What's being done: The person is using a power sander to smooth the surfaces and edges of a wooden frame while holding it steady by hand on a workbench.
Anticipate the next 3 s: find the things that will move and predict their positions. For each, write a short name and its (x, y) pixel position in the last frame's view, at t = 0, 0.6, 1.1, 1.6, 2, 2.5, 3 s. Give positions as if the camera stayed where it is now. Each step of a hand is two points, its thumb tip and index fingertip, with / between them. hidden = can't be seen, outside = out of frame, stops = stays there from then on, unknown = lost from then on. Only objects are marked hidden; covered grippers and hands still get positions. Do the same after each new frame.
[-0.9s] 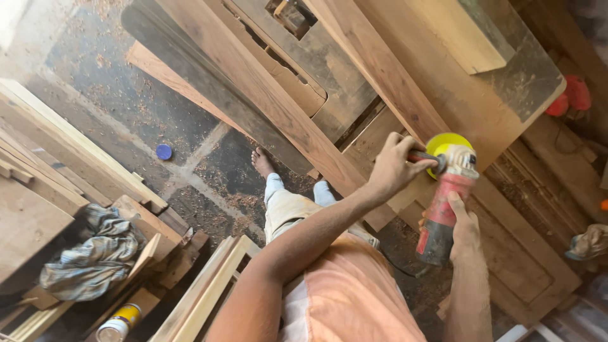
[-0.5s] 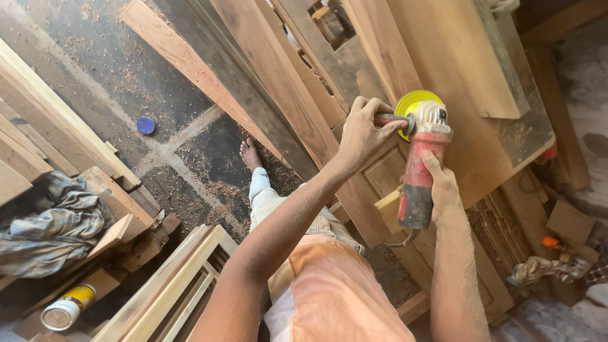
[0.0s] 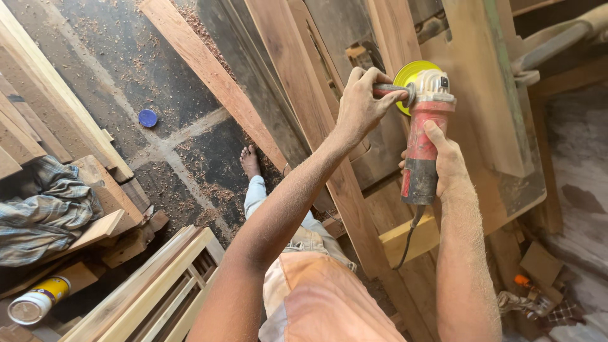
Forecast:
red angle grinder with yellow sanding disc: (427, 130) (439, 65) (422, 141) (448, 211) (443, 251) (438, 266) (421, 256)
left hand: (405, 94)/(386, 81) (410, 21)/(388, 13) (398, 106)/(381, 97) (431, 180)/(417, 165) (436, 222)/(426, 207) (434, 239)/(425, 224) (429, 231)/(431, 211)
right hand: (432, 122)/(416, 136) (443, 52)/(426, 72) (427, 134)/(411, 144) (451, 209)/(433, 207) (447, 249)/(429, 245) (438, 266)/(419, 265) (409, 258)/(401, 251)

